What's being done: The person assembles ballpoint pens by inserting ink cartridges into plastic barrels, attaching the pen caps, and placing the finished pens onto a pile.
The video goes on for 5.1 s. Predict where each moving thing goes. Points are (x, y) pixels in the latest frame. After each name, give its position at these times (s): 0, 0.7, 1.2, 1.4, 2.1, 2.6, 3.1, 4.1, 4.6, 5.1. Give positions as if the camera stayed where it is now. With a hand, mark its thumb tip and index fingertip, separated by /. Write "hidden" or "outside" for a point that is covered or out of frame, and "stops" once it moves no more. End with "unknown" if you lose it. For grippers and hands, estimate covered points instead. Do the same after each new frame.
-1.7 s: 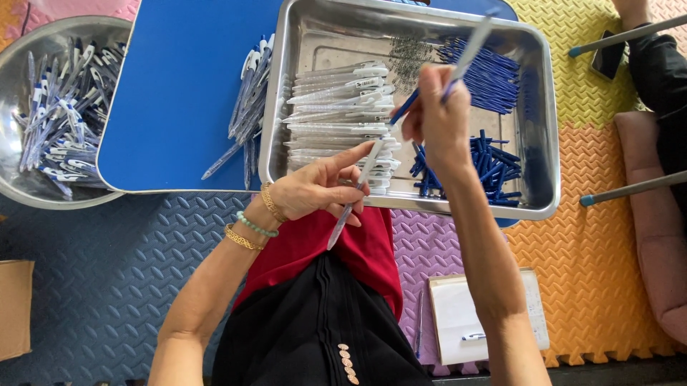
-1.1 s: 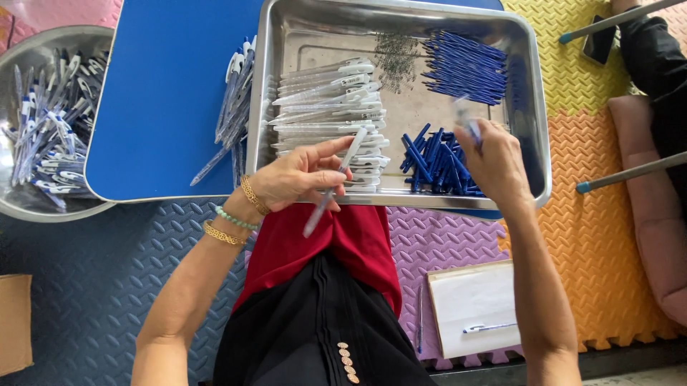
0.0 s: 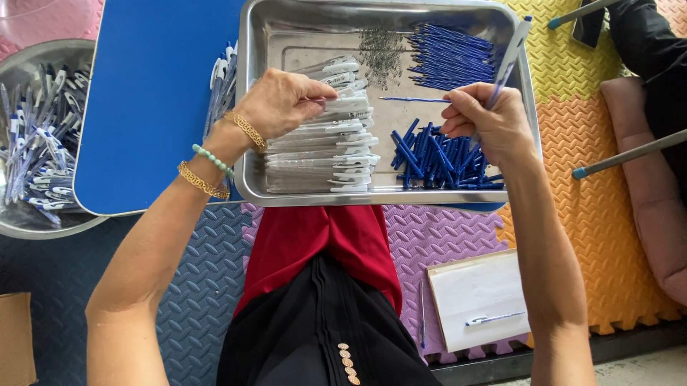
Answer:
clear and white pen with blue button: (502, 75) (521, 65) (537, 53) (530, 88) (490, 136) (522, 174) (430, 178) (399, 230) (438, 103) (465, 53)
clear pen barrel with white clip: (317, 100) (393, 61) (350, 50) (316, 77) hidden hidden hidden hidden hidden hidden
clear pen barrel with white clip: hidden hidden hidden hidden (209, 85) (181, 91) (322, 162) (337, 173) (344, 189) (345, 205)
blue plastic pen plunger: hidden hidden hidden hidden hidden (172, 27) (330, 105) (351, 115) (374, 136) (416, 112)
thin blue ink cartridge: (421, 100) (459, 78) (462, 81) hidden hidden hidden hidden hidden hidden hidden
left hand: (321, 110)/(336, 95) (396, 73)/(397, 68) (362, 61)/(355, 59) (322, 88)/(323, 77) (215, 106)/(210, 91) (197, 103)/(193, 87) (325, 169)/(334, 147) (344, 178)/(350, 145) (351, 192)/(364, 161) (350, 208)/(371, 180)
right hand: (447, 96)/(444, 101) (475, 74)/(473, 81) (507, 63)/(508, 53) (496, 93)/(485, 95) (461, 135)/(447, 138) (500, 151)/(449, 162) (355, 168)/(363, 160) (343, 172)/(349, 175) (383, 123)/(368, 125) (439, 70)/(433, 89)

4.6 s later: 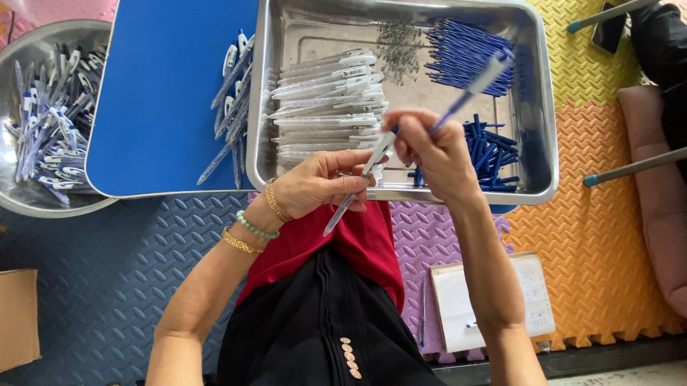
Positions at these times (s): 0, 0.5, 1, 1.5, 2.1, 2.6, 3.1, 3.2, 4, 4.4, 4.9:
clear and white pen with blue button: (464, 99) (495, 49) (491, 111) (450, 117) (521, 71) (467, 47) (460, 57) (471, 51) (410, 67) (493, 43) (426, 33)
clear pen barrel with white clip: (360, 182) (361, 198) (353, 172) (367, 72) (352, 61) (358, 61) (366, 27) (335, 15) (319, 56) (315, 49) (315, 49)
clear pen barrel with white clip: hidden hidden hidden hidden hidden hidden hidden hidden (225, 74) (223, 75) (213, 49)
blue plastic pen plunger: (395, 130) (439, 108) hidden hidden hidden hidden hidden hidden hidden hidden hidden
thin blue ink cartridge: hidden hidden hidden hidden (452, 77) (399, 73) (399, 73) (399, 73) (400, 80) (476, 63) hidden
left hand: (367, 185)/(382, 155) (365, 202)/(387, 174) (362, 176)/(373, 158) (407, 109)/(398, 107) (349, 63)/(363, 54) (358, 60)/(370, 56) (373, 31)/(376, 31) (354, 22)/(360, 16) (314, 52)/(324, 40) (233, 80)/(224, 75) (215, 73)/(219, 67)
right hand: (406, 116)/(389, 118) (467, 65)/(458, 85) (475, 133)/(490, 147) (428, 106)/(412, 113) (474, 80)/(467, 83) (440, 43)/(430, 58) (425, 72)/(414, 71) (436, 74)/(429, 71) (414, 89)/(418, 88) (492, 62)/(502, 61) (418, 57)/(416, 69)

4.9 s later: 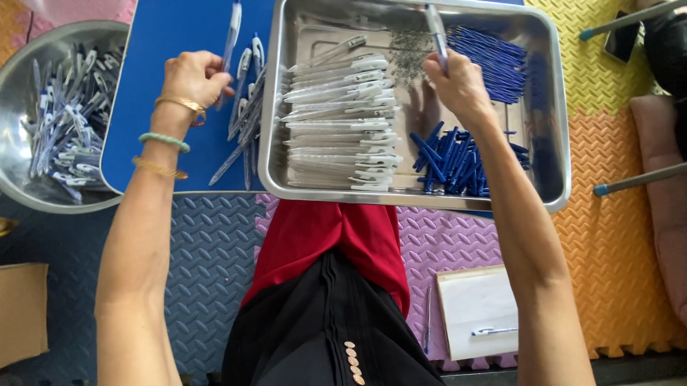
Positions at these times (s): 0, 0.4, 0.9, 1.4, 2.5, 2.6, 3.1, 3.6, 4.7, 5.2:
clear and white pen with blue button: (439, 41) (483, 105) (445, 154) (441, 159) (440, 87) (466, 53) (472, 134) (478, 75) (569, 56) (606, 67)
clear pen barrel with white clip: (229, 54) (307, 97) (350, 157) (353, 165) (354, 168) (354, 175) (351, 173) (384, 115) (434, 59) (347, 39)
blue plastic pen plunger: hidden (313, 34) (362, 94) (365, 103) (389, 120) (403, 112) (477, 161) hidden hidden hidden
left hand: (230, 78)/(234, 71) (305, 126)/(312, 109) (348, 160)/(363, 139) (352, 170)/(363, 134) (354, 170)/(368, 141) (355, 176)/(371, 147) (355, 173)/(374, 150) (383, 130)/(410, 117) (436, 68)/(433, 63) (357, 46)/(355, 43)
right hand: (431, 64)/(429, 76) (473, 89)/(423, 112) (379, 148)/(384, 141) (377, 151)/(381, 142) (402, 102)/(385, 112) (430, 76)/(416, 93) (470, 152)/(480, 148) (442, 92)/(427, 110) (541, 48)/(528, 60) (574, 64)/(561, 66)

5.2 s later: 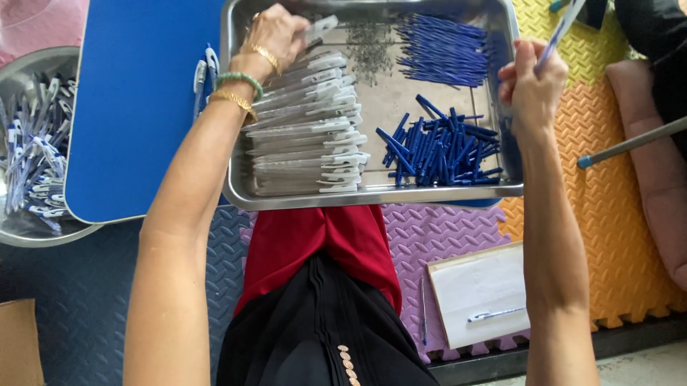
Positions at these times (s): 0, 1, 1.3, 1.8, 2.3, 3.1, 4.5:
clear and white pen with blue button: (554, 41) (496, 116) (485, 140) (399, 144) (398, 152) (427, 89) (467, 111)
clear pen barrel with white clip: (198, 96) (188, 95) (172, 71) (307, 161) (316, 169) (326, 178) (334, 208)
blue plastic pen plunger: hidden hidden outside (309, 98) (321, 108) (347, 119) hidden
left hand: (309, 46)/(307, 42) (189, 105)/(186, 102) (194, 103)/(193, 75) (312, 174)/(316, 137) (320, 185)/(321, 138) (330, 187)/(337, 146) (342, 209)/(359, 165)
right hand: (522, 41)/(512, 45) (482, 107)/(445, 123) (456, 123)/(423, 143) (336, 144)/(342, 139) (332, 155)/(336, 146) (382, 115)/(359, 126) (453, 133)/(461, 136)

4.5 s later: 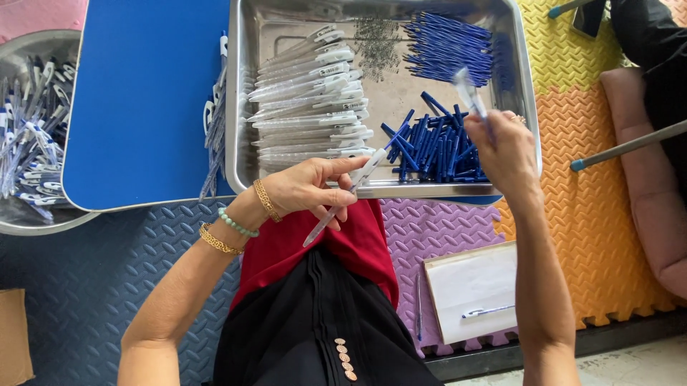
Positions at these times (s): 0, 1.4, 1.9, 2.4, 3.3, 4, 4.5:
clear and white pen with blue button: (477, 107) (558, 74) (520, 37) (552, 101) (525, 122) (403, 193) (401, 198)
clear pen barrel with white clip: (345, 198) (383, 69) (344, 57) hidden hidden hidden hidden
clear pen barrel with white clip: (208, 142) (208, 142) (208, 142) (208, 142) (196, 169) (262, 205) (303, 207)
blue plastic pen plunger: hidden hidden hidden hidden hidden (280, 141) (329, 146)
thin blue ink cartridge: hidden (477, 92) (459, 65) hidden hidden hidden hidden
left hand: (353, 200)/(370, 157) (381, 83)/(389, 83) (354, 62)/(352, 57) (217, 67)/(216, 66) (211, 144)/(202, 124) (270, 193)/(273, 152) (306, 186)/(332, 174)
right hand: (462, 129)/(469, 132) (527, 73)/(516, 84) (503, 40)/(497, 41) (549, 95)/(509, 103) (514, 116)/(478, 127) (341, 197)/(349, 189) (341, 194)/(354, 188)

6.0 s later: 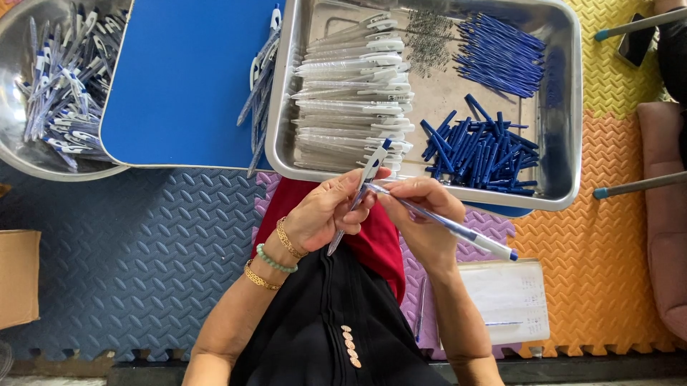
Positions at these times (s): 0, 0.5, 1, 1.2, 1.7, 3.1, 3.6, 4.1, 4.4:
clear and white pen with blue button: (442, 221) (419, 243) (456, 175) (451, 152) (516, 114) (557, 136) (592, 60) (633, 46) (584, 114)
clear pen barrel with white clip: (359, 197) (360, 190) (364, 214) (365, 213) (366, 223) (344, 165) (424, 59) (390, 38) hidden
blue plastic pen plunger: (386, 144) (381, 141) (400, 179) (399, 177) hidden hidden hidden hidden hidden
thin blue ink cartridge: hidden hidden hidden hidden hidden (452, 162) (509, 78) hidden hidden
left hand: (358, 174)/(385, 170) (362, 181)/(372, 164) (371, 200)/(387, 185) (371, 202)/(387, 186) (375, 214)/(389, 201) (362, 172)/(373, 157) (427, 68)/(422, 73) (402, 38)/(386, 57) (358, 126)/(364, 86)
right hand: (377, 197)/(394, 192) (370, 196)/(382, 202) (410, 170)/(392, 170) (403, 159)/(399, 173) (499, 126)/(513, 137) (493, 151)/(486, 164) (543, 77)/(531, 92) (593, 54)/(582, 51) (546, 120)/(525, 115)

